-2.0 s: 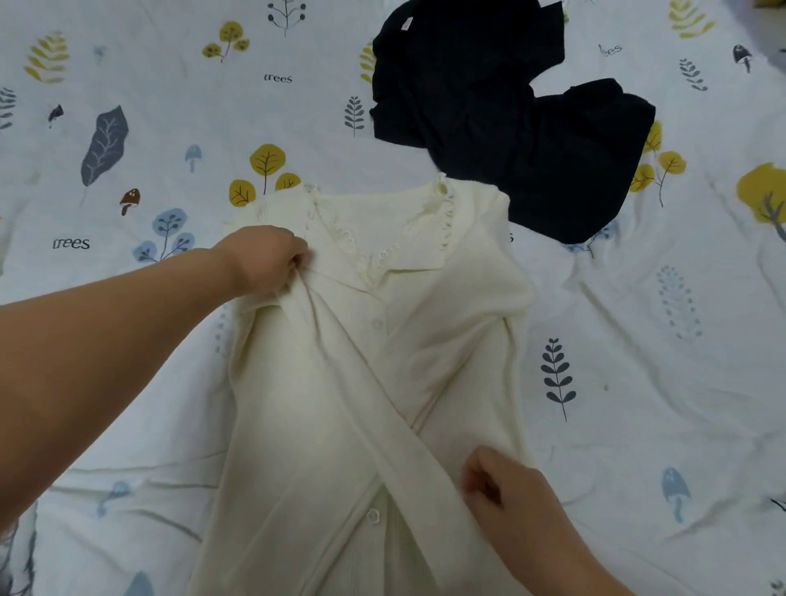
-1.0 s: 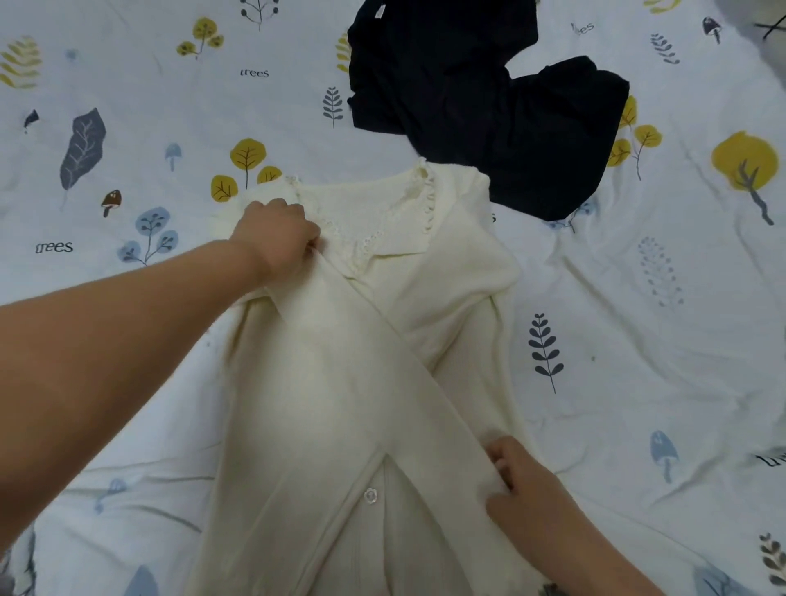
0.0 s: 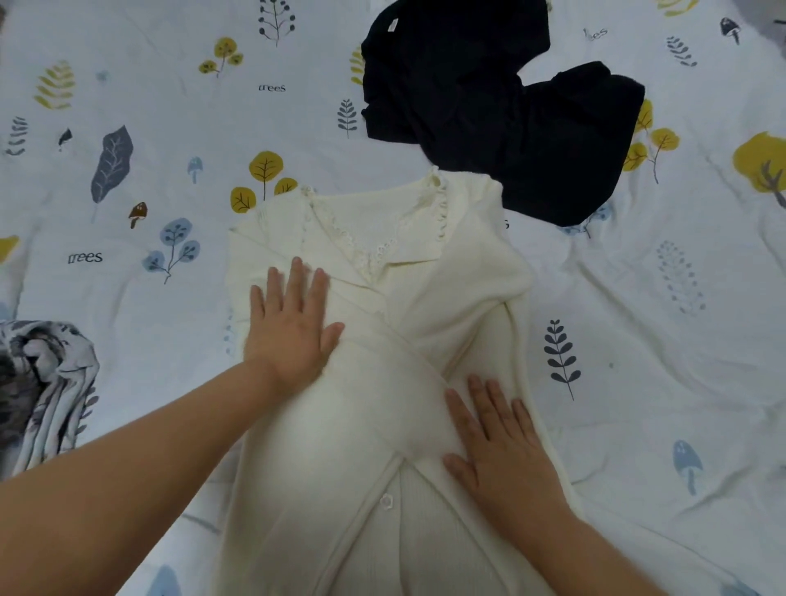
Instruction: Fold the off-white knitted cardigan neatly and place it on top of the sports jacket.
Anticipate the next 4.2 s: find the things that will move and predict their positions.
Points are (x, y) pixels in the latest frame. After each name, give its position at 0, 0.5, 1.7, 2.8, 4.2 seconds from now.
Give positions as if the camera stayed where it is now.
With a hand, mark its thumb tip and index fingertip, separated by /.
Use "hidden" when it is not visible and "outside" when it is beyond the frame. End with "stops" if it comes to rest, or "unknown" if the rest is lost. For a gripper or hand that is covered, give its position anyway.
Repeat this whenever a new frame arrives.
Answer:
off-white knitted cardigan: (384, 387) (391, 403) (394, 263) (389, 272) (293, 268)
left hand: (339, 318)/(316, 268) (223, 569)/(288, 536) (214, 189)/(229, 186) (385, 287)/(368, 240) (255, 235)/(234, 218)
right hand: (446, 455)/(459, 404) (561, 547)/(521, 506) (520, 168)/(512, 177) (401, 279)/(417, 233) (199, 298)/(204, 274)

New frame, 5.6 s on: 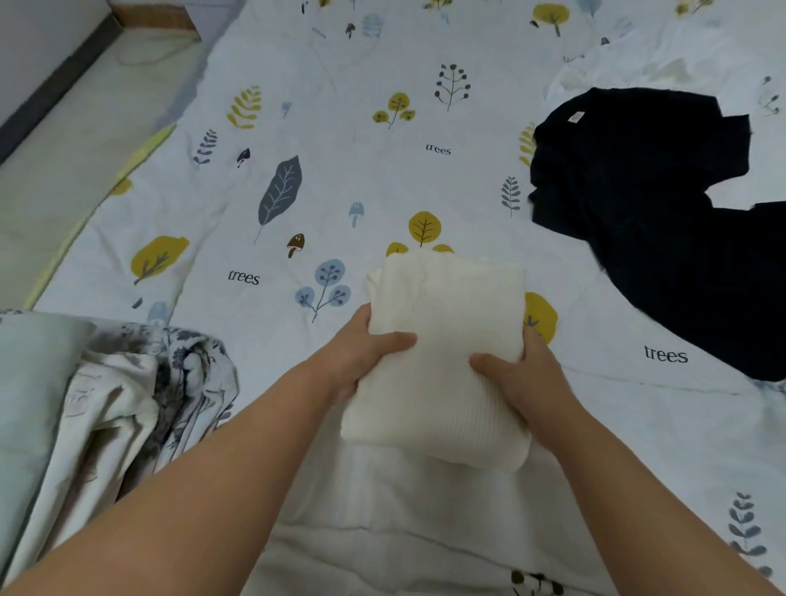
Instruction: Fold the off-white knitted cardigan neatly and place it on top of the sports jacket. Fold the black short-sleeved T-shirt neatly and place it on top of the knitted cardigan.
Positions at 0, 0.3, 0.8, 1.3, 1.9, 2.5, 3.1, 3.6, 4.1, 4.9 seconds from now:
off-white knitted cardigan: (442, 356) (402, 367) outside outside outside outside stops
black short-sleeved T-shirt: (663, 215) (663, 215) (663, 215) (663, 215) (663, 215) (663, 215) (663, 215) (663, 215) (663, 215) (694, 226)
left hand: (416, 335)/(399, 309) (364, 334)/(346, 286) outside outside outside outside unknown
right hand: (471, 354)/(494, 327) (446, 359)/(477, 329) outside outside outside outside unknown

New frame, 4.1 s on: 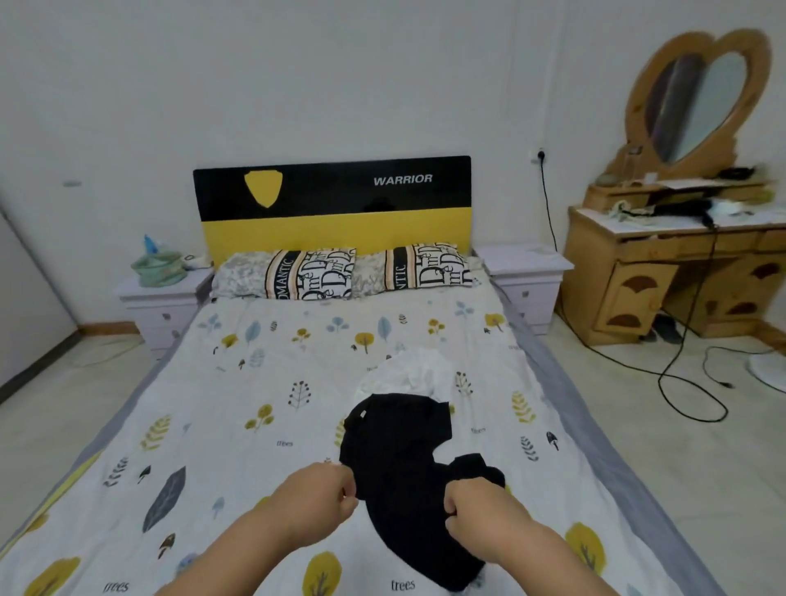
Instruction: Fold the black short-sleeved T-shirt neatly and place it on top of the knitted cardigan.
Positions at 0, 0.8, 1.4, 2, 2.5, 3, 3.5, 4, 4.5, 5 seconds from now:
black short-sleeved T-shirt: (411, 479) (417, 482) (425, 495) (363, 447) (301, 419) (338, 459) (334, 511) outside hidden hidden
left hand: (357, 488)/(357, 491) (351, 464)/(346, 458) (362, 478)/(359, 479) (336, 434)/(353, 411) (283, 307)/(277, 305) (188, 323)/(179, 324) (212, 368)/(212, 353) (128, 475)/(127, 437) unknown
right hand: (453, 511)/(455, 521) (403, 456)/(406, 431) (398, 468)/(398, 475) (392, 429)/(386, 415) (359, 400)/(358, 403) (419, 367)/(433, 362) (493, 314)/(493, 317) (522, 467)/(520, 469) outside outside

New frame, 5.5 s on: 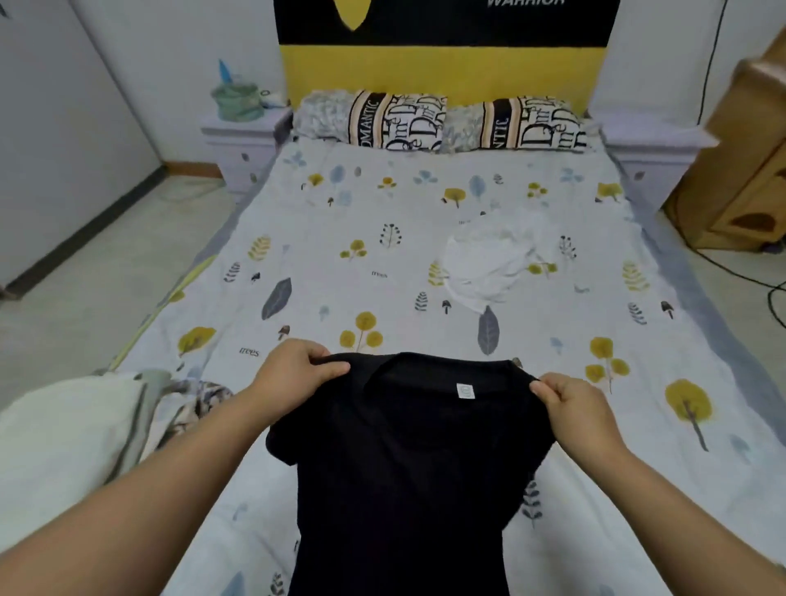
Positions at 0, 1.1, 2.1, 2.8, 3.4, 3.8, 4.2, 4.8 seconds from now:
black short-sleeved T-shirt: (405, 492) (419, 457) (417, 457) (427, 439) (424, 439) (421, 442) (438, 439) (421, 423)
left hand: (347, 365)/(329, 384) (352, 383)/(355, 383) (372, 369)/(386, 360) (373, 337)/(368, 335) (396, 376)/(390, 349) (470, 354)/(477, 346) (512, 357)/(507, 367) (450, 341)/(460, 337)
right hand: (536, 379)/(550, 410) (473, 410)/(477, 411) (466, 378)/(453, 358) (477, 340)/(486, 341) (464, 381)/(477, 358) (518, 397)/(528, 396) (532, 402)/(539, 401) (453, 395)/(447, 384)

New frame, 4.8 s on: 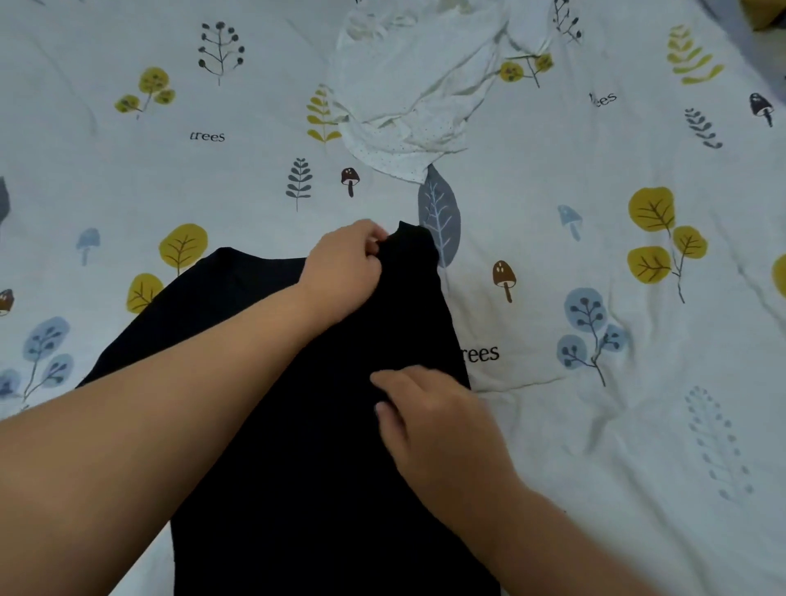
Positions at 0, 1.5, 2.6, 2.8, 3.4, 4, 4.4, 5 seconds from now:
black short-sleeved T-shirt: (325, 455) (298, 462) (343, 472) (318, 494) (327, 571) outside outside outside
left hand: (366, 256)/(385, 241) (86, 404)/(71, 410) (205, 390)/(210, 352) (240, 362)/(236, 300) (246, 417)/(247, 366) outside outside outside
right hand: (379, 398)/(366, 367) (143, 335)/(102, 317) (321, 385)/(322, 312) (277, 358)/(269, 287) (306, 444)/(312, 385) outside outside outside

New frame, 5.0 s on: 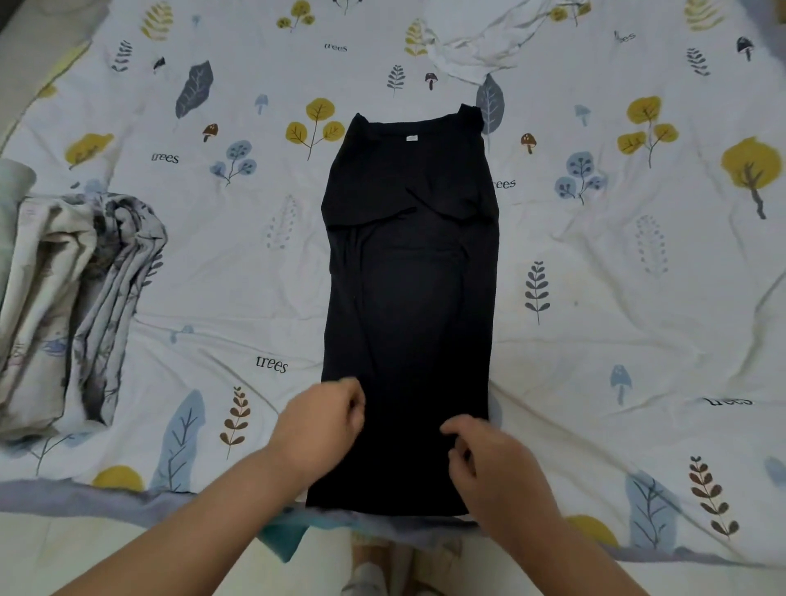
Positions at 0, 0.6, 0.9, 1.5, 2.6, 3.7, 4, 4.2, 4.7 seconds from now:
black short-sleeved T-shirt: (408, 320) (410, 321) (410, 321) (411, 268) (416, 197) (413, 182) (414, 129) (416, 133) (413, 148)
left hand: (357, 399)/(361, 398) (368, 485)/(363, 412) (315, 543)/(359, 459) (332, 336)/(349, 341) (392, 128)/(387, 88) (353, 218)/(381, 202) (345, 111)/(359, 98) (353, 92)/(357, 84) (396, 143)/(392, 116)
right hand: (449, 442)/(435, 412) (438, 497)/(447, 433) (490, 540)/(448, 467) (485, 357)/(466, 346) (435, 127)/(454, 87) (473, 237)/(451, 214) (482, 105)/(473, 93) (477, 89)/(478, 77) (415, 142)/(423, 117)

